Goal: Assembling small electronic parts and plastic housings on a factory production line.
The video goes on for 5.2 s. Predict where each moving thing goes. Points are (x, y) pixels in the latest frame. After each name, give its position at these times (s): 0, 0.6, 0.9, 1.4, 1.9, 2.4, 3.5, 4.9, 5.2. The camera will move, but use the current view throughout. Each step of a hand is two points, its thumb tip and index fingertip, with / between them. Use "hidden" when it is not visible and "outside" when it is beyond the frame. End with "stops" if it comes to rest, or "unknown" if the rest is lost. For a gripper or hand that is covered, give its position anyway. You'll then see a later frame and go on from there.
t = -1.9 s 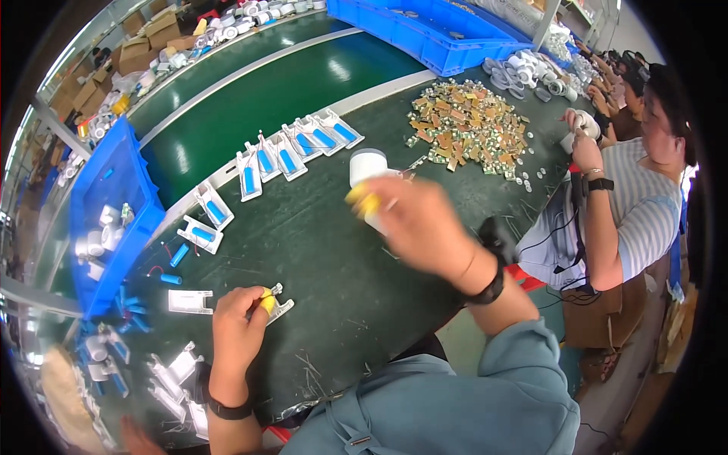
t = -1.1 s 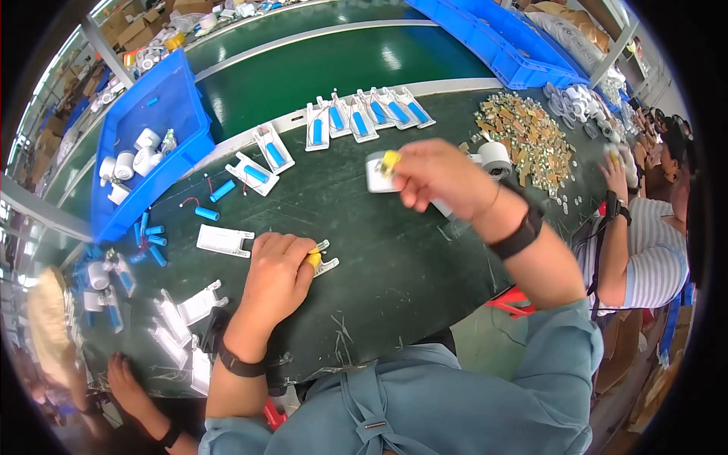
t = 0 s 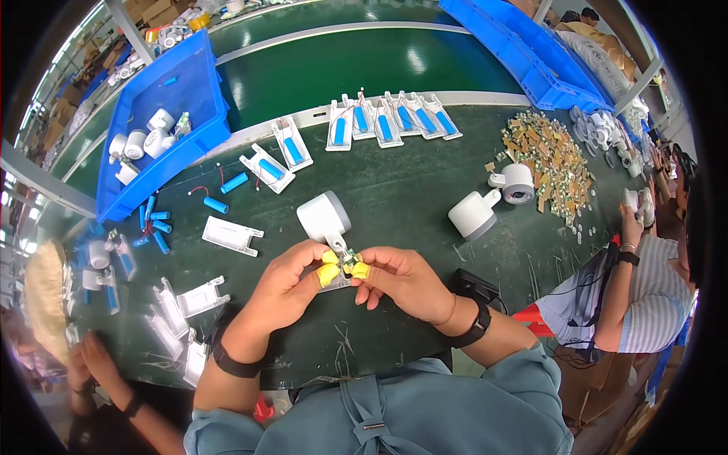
white fan head with wired circuit board: (323, 216) (327, 218) (325, 217) (327, 218) (330, 220) (329, 222) (329, 227) (314, 242) (328, 239)
white handle shell with blue battery: (330, 281) (335, 287) (335, 288) (337, 290) (336, 292) (336, 293) (321, 295) (278, 301) (283, 300)
left hand: (325, 275)/(333, 263) (329, 279)/(335, 263) (334, 280)/(334, 260) (333, 282)/(337, 263) (333, 279)/(339, 262) (331, 284)/(334, 268) (313, 288)/(326, 274) (271, 302)/(280, 289) (280, 300)/(289, 285)
right hand: (361, 272)/(347, 272) (360, 272)/(347, 277) (360, 275)/(351, 273) (361, 276)/(353, 272) (361, 277)/(354, 275) (359, 280)/(356, 281) (347, 290)/(349, 285) (336, 310)/(332, 309) (342, 306)/(337, 310)

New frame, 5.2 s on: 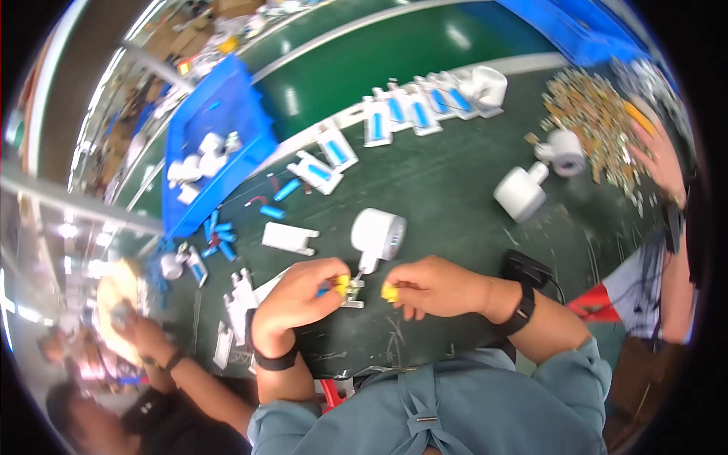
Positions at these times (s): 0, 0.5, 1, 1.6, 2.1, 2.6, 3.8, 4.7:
white fan head with wired circuit board: (378, 234) (336, 272) (177, 295) hidden hidden hidden hidden hidden
white handle shell with blue battery: (338, 295) (309, 282) (175, 312) hidden hidden hidden hidden hidden
left hand: (334, 295)/(343, 281) (288, 260)/(298, 247) (157, 296)/(159, 294) (370, 284)/(373, 256) (446, 270)/(454, 243) (387, 259)/(383, 233) (421, 273)/(413, 256) (401, 301)/(407, 270)
right hand: (394, 299)/(390, 302) (404, 291)/(396, 294) (405, 294)/(394, 295) (357, 286)/(352, 288) (347, 252)/(342, 250) (365, 269)/(361, 269) (430, 266)/(419, 258) (424, 284)/(407, 280)

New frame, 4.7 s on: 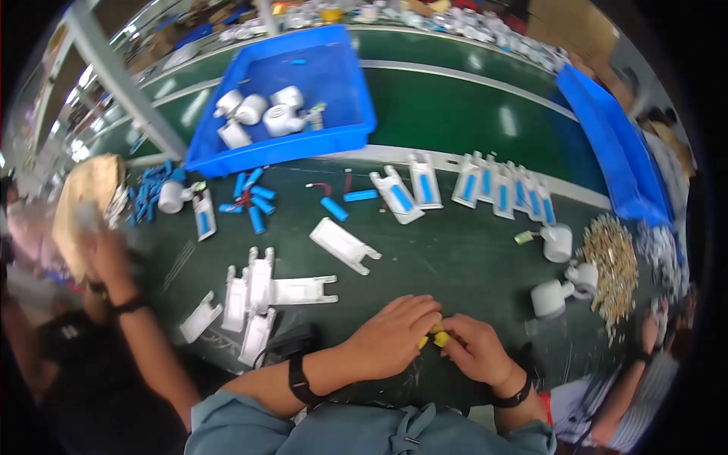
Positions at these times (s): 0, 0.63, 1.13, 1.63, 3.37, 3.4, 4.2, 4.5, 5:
white fan head with wired circuit board: (556, 241) (556, 241) (562, 241) (497, 250) (493, 266) (492, 266) (482, 272) stops
blue battery with wire lead: (333, 208) (333, 208) (333, 208) (333, 208) (408, 345) (410, 346) (398, 337) (404, 336) (410, 334)
left hand: (424, 348)/(448, 325) (405, 344)/(426, 323) (412, 337)/(435, 317) (347, 277)/(343, 252) (411, 325)/(422, 311) (412, 326)/(423, 312) (413, 334)/(427, 319) (420, 333)/(435, 317) (423, 332)/(439, 316)
right hand: (450, 341)/(438, 332) (484, 290)/(489, 272) (523, 234)/(518, 235) (462, 288)/(451, 289) (448, 325)/(436, 323) (449, 325)/(437, 324) (450, 334)/(438, 332) (451, 334)/(441, 339) (450, 335)/(446, 348)

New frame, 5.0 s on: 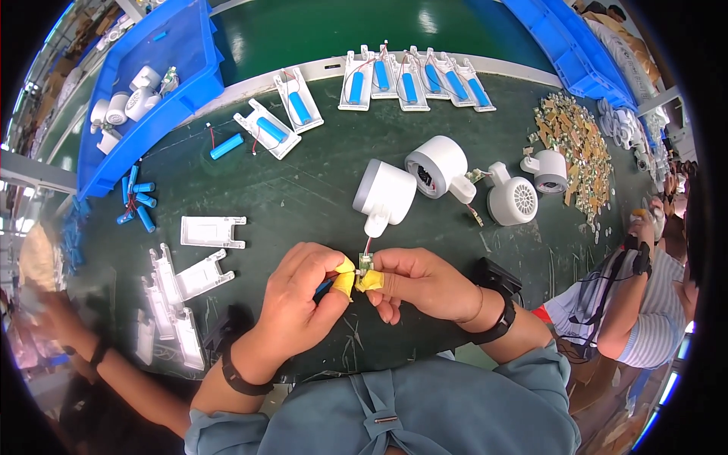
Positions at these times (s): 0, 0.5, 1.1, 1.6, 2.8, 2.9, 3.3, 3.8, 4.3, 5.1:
white fan head with wired circuit board: (384, 192) (382, 200) (376, 199) (361, 208) (383, 214) (381, 216) (374, 212) (104, 258) (84, 234) (84, 234)
blue battery with wire lead: (323, 289) (326, 300) hidden hidden hidden hidden (358, 304) (91, 290) (109, 275) (109, 275)
white fan head with wired circuit board: (437, 166) (437, 166) (437, 166) (437, 166) (437, 166) (437, 166) (437, 166) (437, 166) (437, 166) (421, 156)
white handle shell with blue battery: (270, 129) (270, 129) (270, 129) (270, 129) (270, 129) (270, 129) (270, 129) (270, 129) (270, 129) (330, 237)
blue battery with wire lead: (226, 146) (226, 146) (226, 146) (226, 146) (226, 146) (226, 146) (226, 146) (226, 146) (235, 141) (214, 178)
left hand: (338, 282)/(345, 261) (338, 293)/(349, 270) (337, 285)/(345, 270) (322, 294)/(336, 280) (362, 311)/(369, 295) (366, 314)/(375, 299) (351, 293)/(360, 280) (68, 270)/(70, 260) (238, 180)/(236, 156) (298, 292)/(323, 278)
right hand: (373, 278)/(373, 295) (373, 288)/(373, 297) (371, 281)/(367, 293) (359, 292)/(344, 300) (404, 245)/(391, 193) (398, 249)/(389, 194) (394, 250)/(390, 182) (386, 261)/(371, 218) (390, 253)/(373, 219) (470, 235)/(468, 213)

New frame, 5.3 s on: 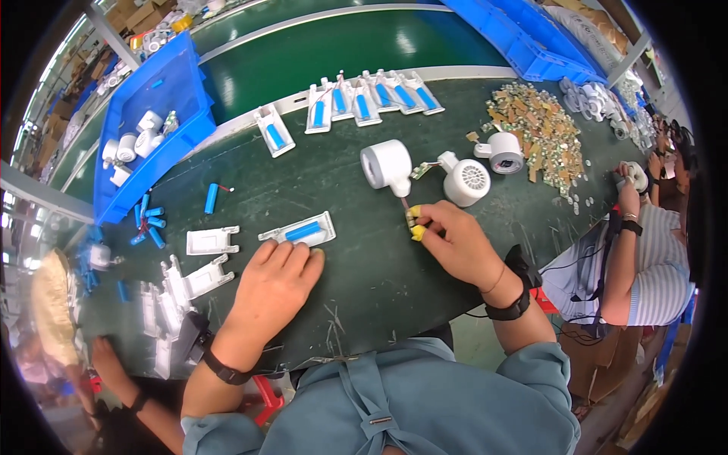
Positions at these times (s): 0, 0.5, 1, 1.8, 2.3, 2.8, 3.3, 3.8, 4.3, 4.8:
white fan head with wired circuit board: (387, 164) (384, 167) (380, 185) (376, 204) (369, 214) (366, 213) (362, 219) (353, 228) (355, 223) (177, 283)
white handle shell with blue battery: (301, 231) (291, 270) (271, 274) (313, 245) (320, 248) (310, 243) (317, 248) (338, 267) (347, 264) (140, 291)
left hand: (298, 274)/(315, 257) (275, 275)/(279, 257) (284, 293)/(290, 270) (328, 284)/(333, 257) (326, 292)/(335, 269) (315, 285)/(323, 263) (321, 294)/(331, 274) (348, 310)/(350, 297) (353, 306)/(356, 292) (120, 276)/(117, 258)
right hand: (426, 235)/(418, 217) (413, 238)/(405, 213) (376, 253)/(367, 237) (361, 279)/(353, 280) (361, 280)/(352, 278) (353, 282)/(343, 283) (350, 286)/(341, 295) (387, 258)/(369, 203) (381, 259)/(382, 195) (376, 259)/(367, 214)

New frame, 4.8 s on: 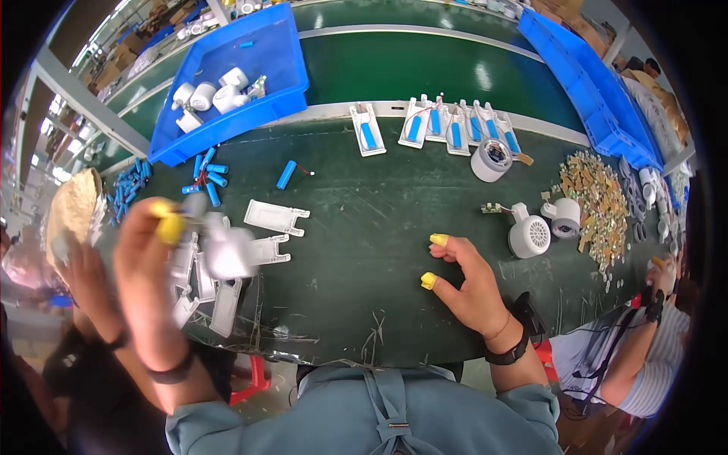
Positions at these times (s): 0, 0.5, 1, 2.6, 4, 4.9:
white fan head with wired circuit board: (231, 251) (139, 216) stops
white handle shell with blue battery: (185, 248) (172, 236) (164, 228) stops
blue battery with wire lead: (287, 174) (287, 174) (322, 192) (345, 238) (375, 316) (368, 303)
white fan head with exposed display: (491, 160) (491, 160) (456, 173) (446, 256) (442, 253) (435, 261)
left hand: (168, 226)/(170, 207) (194, 186)/(189, 170) (328, 225)/(340, 215) (324, 268)/(348, 259) (385, 322)/(398, 304) (386, 333)/(393, 332)
right hand: (432, 282)/(439, 238) (433, 269)/(436, 237) (454, 193)/(470, 163) (425, 323)/(411, 322) (419, 328)/(412, 328) (422, 332)/(420, 344)

